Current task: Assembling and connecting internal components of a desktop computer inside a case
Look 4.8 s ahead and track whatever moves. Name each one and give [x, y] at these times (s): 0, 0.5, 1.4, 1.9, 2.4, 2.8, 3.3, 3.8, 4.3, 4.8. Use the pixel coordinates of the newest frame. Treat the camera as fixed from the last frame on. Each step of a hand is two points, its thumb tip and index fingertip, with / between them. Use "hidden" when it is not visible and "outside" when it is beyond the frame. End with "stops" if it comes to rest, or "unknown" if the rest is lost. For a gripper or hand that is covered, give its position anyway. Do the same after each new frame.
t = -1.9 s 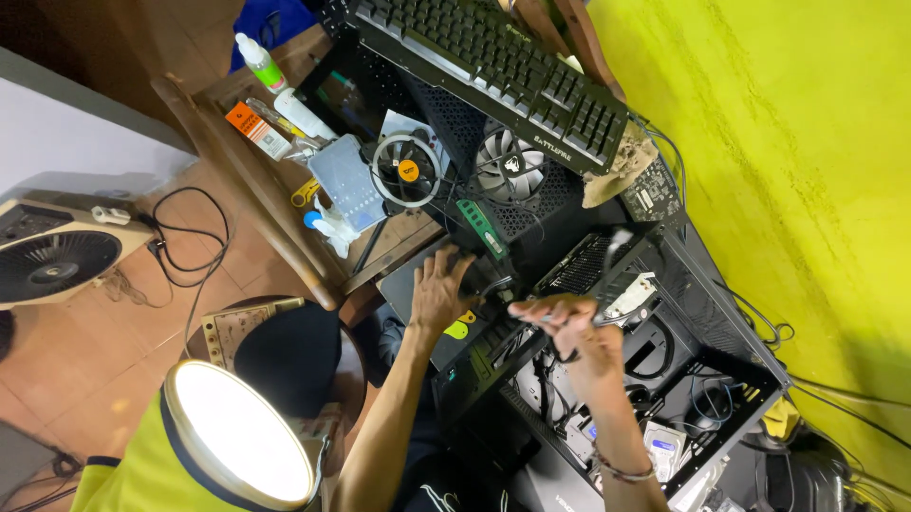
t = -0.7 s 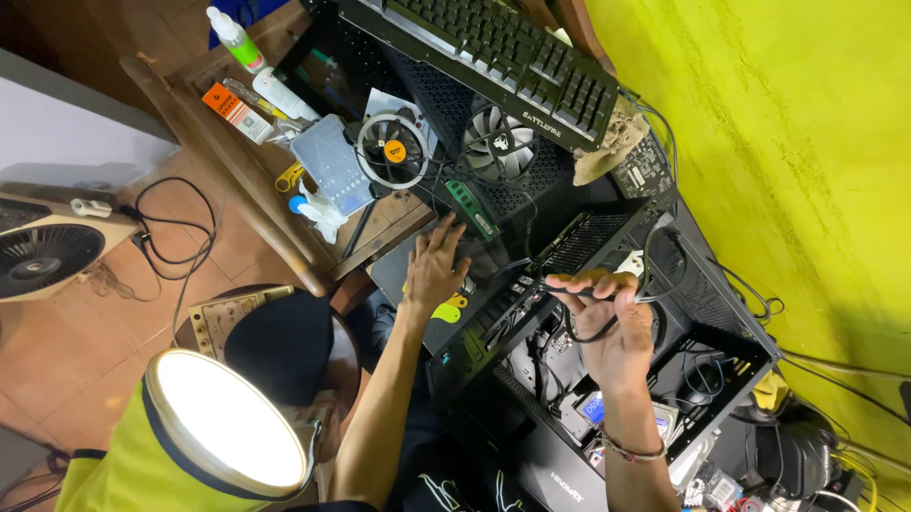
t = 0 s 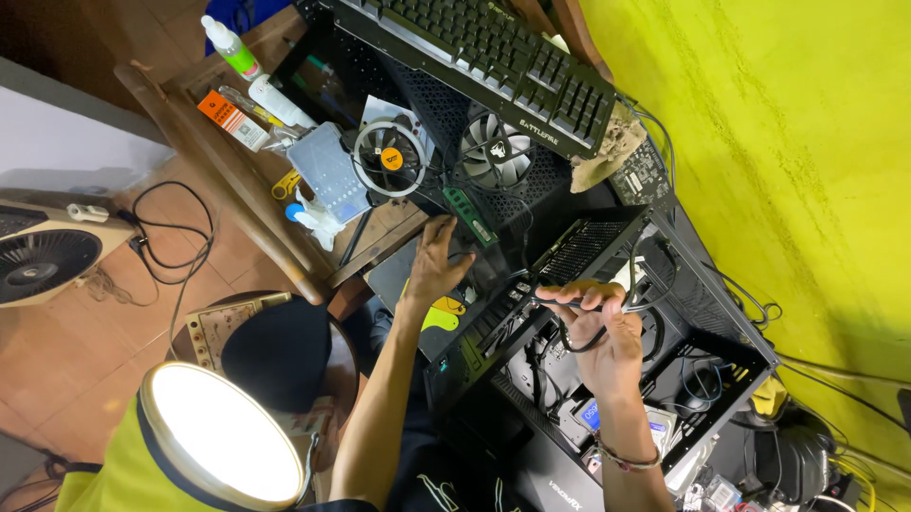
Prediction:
black keyboard: [477, 65] [477, 65] [477, 65] [477, 65] [477, 65] [477, 65] [477, 65] [477, 65] [474, 46] [537, 45]
black SATA cable: [598, 306] [592, 315] [556, 322] [534, 327] [532, 274] [535, 254] [541, 235] [540, 235] [548, 227] [559, 229]
neon yellow plastic scraper: [440, 319] [440, 319] [430, 304] [422, 288] [411, 289] stops
left hand: [474, 258]/[457, 218] [470, 240]/[445, 200] [423, 319]/[418, 282] [417, 272]/[414, 251] [469, 215]/[472, 189] [491, 175]/[496, 153] [468, 155]/[489, 116] [501, 88]/[467, 52] [454, 77]/[442, 75] [521, 65]/[498, 61]
right hand: [619, 303]/[590, 309] [610, 308]/[581, 317] [567, 316]/[541, 328] [536, 314]/[511, 330] [512, 279]/[511, 289] [522, 252]/[519, 267] [533, 236]/[531, 248] [534, 234]/[527, 249] [542, 230]/[537, 244] [554, 229]/[541, 238]

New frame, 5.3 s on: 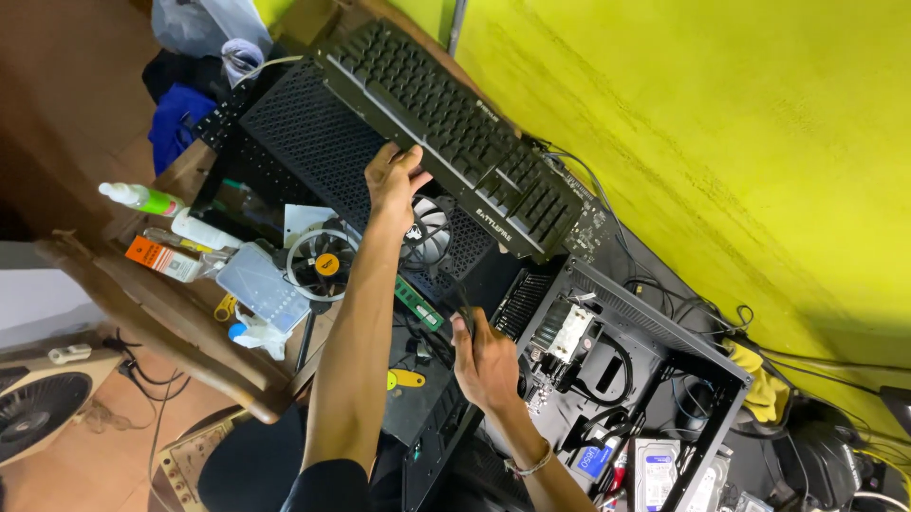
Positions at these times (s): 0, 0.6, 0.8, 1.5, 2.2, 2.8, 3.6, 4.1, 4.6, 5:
ring case fan with orange sticker: [325, 265] [325, 265] [325, 265] [325, 265] [325, 265] [323, 266] [247, 311] [273, 267] [295, 243] [294, 255]
black SATA cable: [467, 316] [466, 317] [464, 320] [429, 343] [432, 339] [432, 340] [431, 341] [429, 341] [432, 340] [452, 341]
left hand: [419, 145]/[409, 139] [430, 157]/[400, 143] [403, 199]/[389, 177] [380, 321]/[373, 310] [378, 316]/[370, 301] [313, 300]/[327, 306] [231, 357]/[246, 354] [254, 311]/[266, 309] [295, 288]/[311, 310] [343, 353]/[354, 346]
right hand: [462, 323]/[455, 331] [460, 324]/[454, 328] [451, 327]/[457, 323] [427, 350]/[434, 365] [436, 348]/[434, 364] [433, 353]/[432, 365] [434, 348]/[434, 364] [433, 352]/[431, 366] [438, 353]/[431, 364] [448, 362]/[432, 373]

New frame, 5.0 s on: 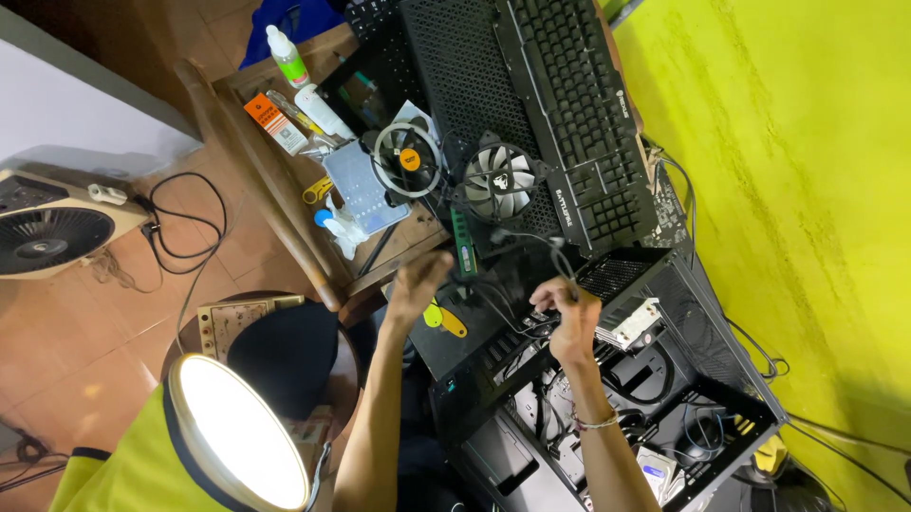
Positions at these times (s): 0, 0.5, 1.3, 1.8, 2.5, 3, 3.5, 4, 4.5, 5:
black SATA cable: [567, 279] [605, 313] [682, 460] outside outside outside outside outside [679, 491] [611, 398]
black SATA cable: [487, 296] [484, 307] [509, 399] outside outside outside outside outside outside [568, 493]
left hand: [453, 257]/[458, 258] [456, 304]/[466, 296] [488, 381]/[492, 367] outside outside outside outside/[592, 483] [592, 455]/[602, 464] [614, 449]/[600, 491] [621, 459]/[600, 493]
right hand: [560, 295]/[531, 303] [613, 290]/[597, 312] [688, 473]/[663, 483] outside outside outside outside outside [679, 498]/[663, 482] [600, 413]/[605, 401]

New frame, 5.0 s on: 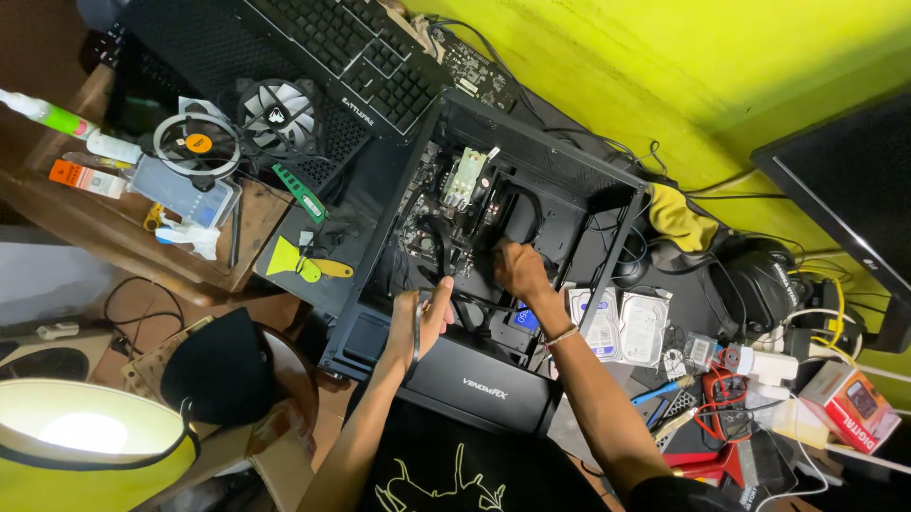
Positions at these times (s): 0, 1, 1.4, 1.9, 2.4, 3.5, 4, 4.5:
black SATA cable: [416, 334] [406, 315] [410, 319] stops
left hand: [453, 282]/[453, 322] [451, 281]/[457, 272] stops
right hand: [500, 274]/[502, 262] [499, 249]/[492, 248] [497, 243]/[493, 246] [493, 252]/[492, 253] [489, 254]/[490, 254] [486, 254]/[485, 248] [480, 255]/[483, 250] [480, 259]/[483, 252]

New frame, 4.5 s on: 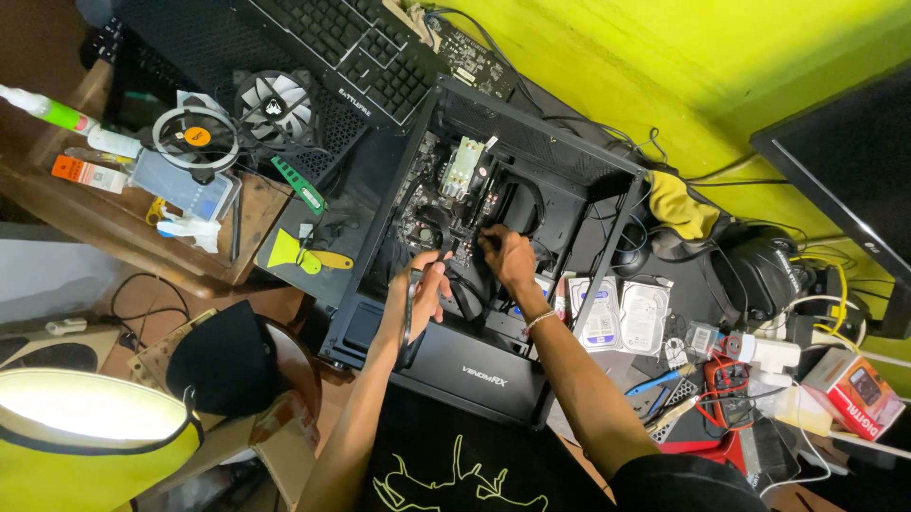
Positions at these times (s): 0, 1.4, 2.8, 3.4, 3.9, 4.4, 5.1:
black SATA cable: [490, 246] [526, 247] [494, 234] [541, 246] [540, 236] [497, 239] [507, 239]
black SATA cable: [410, 303] [470, 312] [448, 292] stops
left hand: [439, 266]/[449, 258] [454, 302]/[469, 297] [453, 286]/[444, 282] stops
right hand: [479, 249]/[481, 242] [528, 234]/[523, 234] [494, 241]/[491, 230] [487, 228]/[491, 222] [485, 225]/[486, 220] [480, 240]/[478, 228] [499, 232]/[499, 232]

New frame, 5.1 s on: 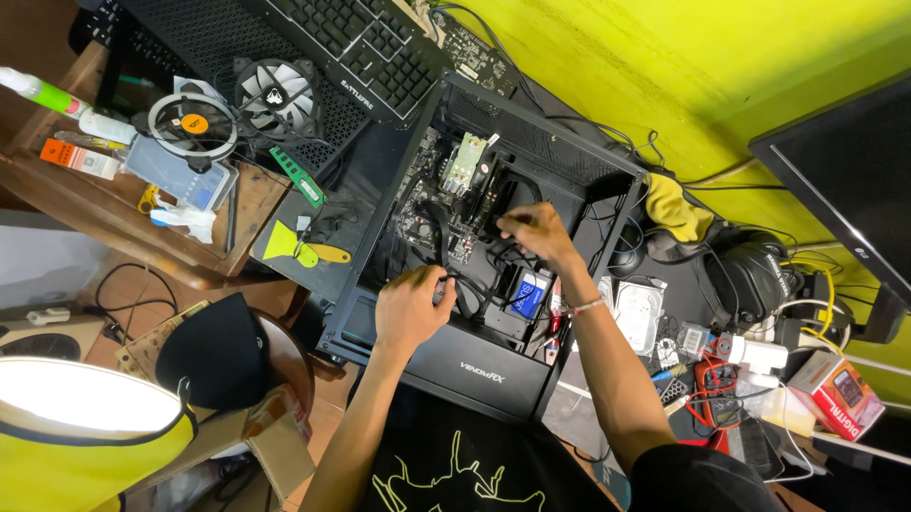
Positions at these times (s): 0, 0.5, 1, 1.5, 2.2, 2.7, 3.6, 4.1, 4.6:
black SATA cable: [505, 235] [499, 235] [516, 222] [569, 211] [546, 243] [512, 227] [494, 241] stops
black SATA cable: [446, 286] [445, 286] [450, 275] [472, 280] [494, 254] [471, 287] [470, 278] [456, 257] [452, 251]
left hand: [450, 279]/[443, 280] [450, 280]/[443, 279] [462, 278]/[455, 269] [474, 297]/[474, 266] [486, 266]/[490, 262] [464, 284]/[462, 285] [460, 275]/[461, 277] [452, 256]/[453, 240] [452, 250]/[447, 245]
right hand: [498, 227]/[497, 227] [496, 218]/[501, 230] [521, 208]/[509, 217] [577, 205]/[563, 206] [560, 242]/[544, 238] [508, 212]/[513, 225] [492, 227]/[495, 233] [486, 221]/[493, 231] [495, 221]/[496, 231]

